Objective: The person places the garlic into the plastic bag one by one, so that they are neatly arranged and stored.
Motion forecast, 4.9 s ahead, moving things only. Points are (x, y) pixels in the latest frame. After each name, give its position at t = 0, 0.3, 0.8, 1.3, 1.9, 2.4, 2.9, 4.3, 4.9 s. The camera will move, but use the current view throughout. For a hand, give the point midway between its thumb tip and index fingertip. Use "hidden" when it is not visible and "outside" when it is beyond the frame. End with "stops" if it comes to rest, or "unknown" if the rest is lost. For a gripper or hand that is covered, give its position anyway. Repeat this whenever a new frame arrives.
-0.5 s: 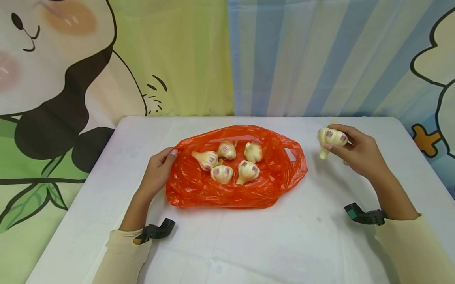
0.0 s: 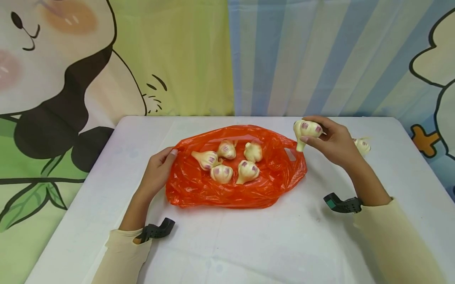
white garlic bulb with purple marks: (306, 130) (290, 128) (260, 129) (242, 133) (230, 144) (234, 150) (237, 160) stops
right hand: (303, 128) (286, 126) (256, 129) (237, 135) (224, 143) (223, 149) (227, 146) (262, 133) (285, 138)

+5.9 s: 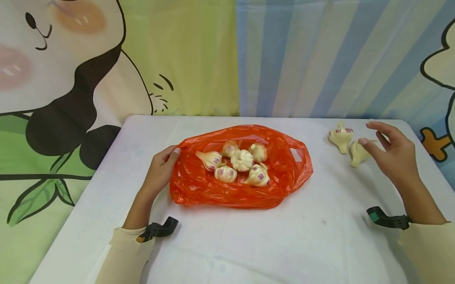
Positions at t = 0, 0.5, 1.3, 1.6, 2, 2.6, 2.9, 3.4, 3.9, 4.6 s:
white garlic bulb with purple marks: (359, 152) (359, 152) (360, 151) (362, 150) (365, 146) (362, 136) (351, 132) (325, 123) (297, 120) (259, 132)
right hand: (363, 132) (377, 141) (362, 148) (365, 146) (367, 141) (362, 131) (350, 129) (325, 121) (295, 118) (257, 132)

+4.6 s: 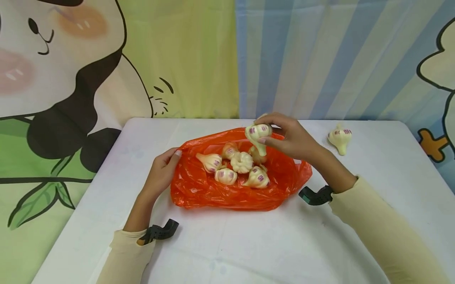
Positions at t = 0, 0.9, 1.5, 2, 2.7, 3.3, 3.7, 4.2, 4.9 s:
white garlic bulb with purple marks: (259, 134) (225, 148) (225, 160) stops
right hand: (256, 133) (220, 149) (217, 153) (223, 152) (253, 135) (289, 123) (312, 121) (340, 121) (342, 128)

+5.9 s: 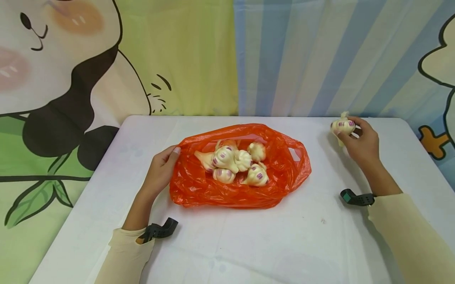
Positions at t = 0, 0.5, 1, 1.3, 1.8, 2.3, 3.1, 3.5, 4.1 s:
white garlic bulb with purple marks: (343, 128) (336, 118) (314, 112) (293, 116) (259, 138) (237, 150) (229, 151) (232, 145) (240, 145)
right hand: (343, 124) (336, 114) (314, 108) (292, 115) (258, 136) (233, 149) (223, 150) (228, 142) (242, 133)

